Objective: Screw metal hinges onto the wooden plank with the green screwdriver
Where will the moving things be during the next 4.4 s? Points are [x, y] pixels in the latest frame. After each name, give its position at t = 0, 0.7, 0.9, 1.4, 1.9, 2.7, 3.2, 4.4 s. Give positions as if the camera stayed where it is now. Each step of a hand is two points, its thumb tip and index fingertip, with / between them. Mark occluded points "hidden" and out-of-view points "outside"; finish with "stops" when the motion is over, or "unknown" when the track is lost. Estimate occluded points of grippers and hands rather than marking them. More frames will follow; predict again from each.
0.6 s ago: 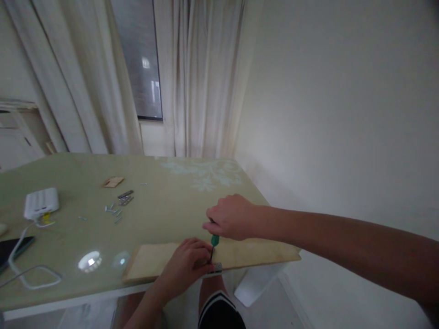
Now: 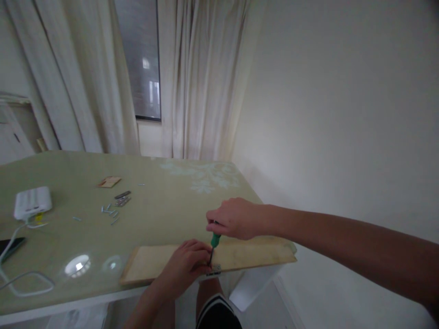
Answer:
right hand: [207, 230]/[215, 227] [210, 255]/[202, 242] [208, 232]/[218, 225] [206, 228]/[219, 223] [200, 228]/[215, 223] [203, 264]/[200, 253] [203, 266]/[198, 262] [207, 233]/[220, 227]

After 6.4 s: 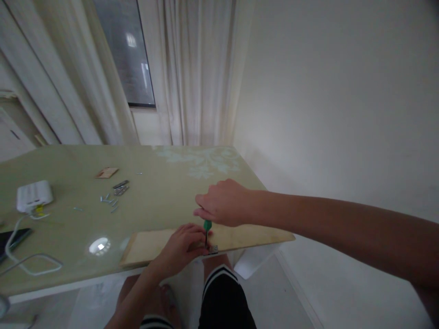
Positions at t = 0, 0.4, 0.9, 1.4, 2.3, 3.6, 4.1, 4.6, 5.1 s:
green-handled screwdriver: [207, 225] [212, 231] [207, 226] [210, 226] [206, 239] [213, 234] [207, 237] [209, 238] [205, 234]
right hand: [195, 215]/[206, 209] [199, 218]/[214, 213] [191, 216]/[203, 208] [198, 214]/[208, 212] [193, 228]/[192, 219] [198, 224]/[210, 217] [188, 224]/[200, 212] [188, 226]/[199, 211] [188, 228]/[193, 215]

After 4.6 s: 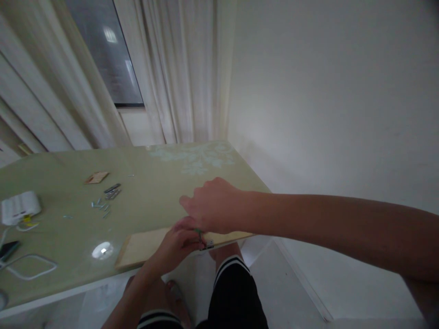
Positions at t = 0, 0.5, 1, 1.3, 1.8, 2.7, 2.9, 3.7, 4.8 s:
green-handled screwdriver: [199, 233] [196, 230] [196, 217] [196, 208] [206, 196] stops
left hand: [203, 244]/[205, 245] [203, 243]/[200, 247] [204, 241]/[196, 246] [202, 241]/[198, 246] [202, 246]/[207, 239] [199, 241]/[200, 243] [200, 241]/[200, 243] [200, 242]/[200, 243] [200, 244]/[196, 246]
right hand: [176, 224]/[189, 207] [177, 226]/[183, 212] [185, 227]/[182, 224] [197, 199]/[195, 198] [216, 185]/[215, 190] [216, 188]/[214, 192] stops

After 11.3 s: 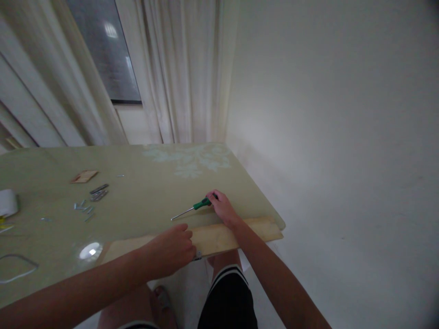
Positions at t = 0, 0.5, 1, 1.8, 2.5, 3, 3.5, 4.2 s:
green-handled screwdriver: [198, 206] [200, 201] [200, 201] [212, 199] [214, 232] [209, 231] [202, 228] [200, 233]
left hand: [186, 255]/[185, 258] [170, 209]/[164, 215] [110, 203]/[108, 206] [189, 257]/[190, 241] [203, 257]/[203, 245] stops
right hand: [207, 194]/[206, 198] [211, 191]/[208, 195] [211, 190]/[209, 195] [224, 183]/[224, 189] [217, 210]/[221, 216] [210, 213]/[215, 218] [194, 214]/[208, 212] [190, 228]/[208, 220]

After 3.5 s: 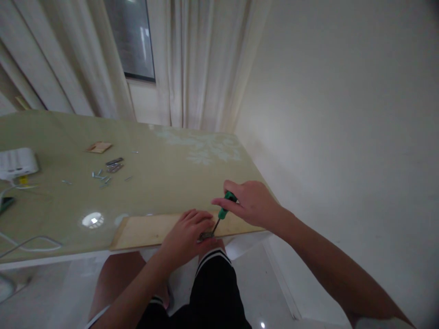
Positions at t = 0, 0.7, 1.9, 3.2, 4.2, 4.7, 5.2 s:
right hand: [217, 198]/[229, 198] [212, 210]/[228, 206] [212, 220]/[223, 211] [220, 234]/[225, 237] [213, 236]/[226, 236] [211, 228]/[221, 231] [203, 194]/[211, 191]

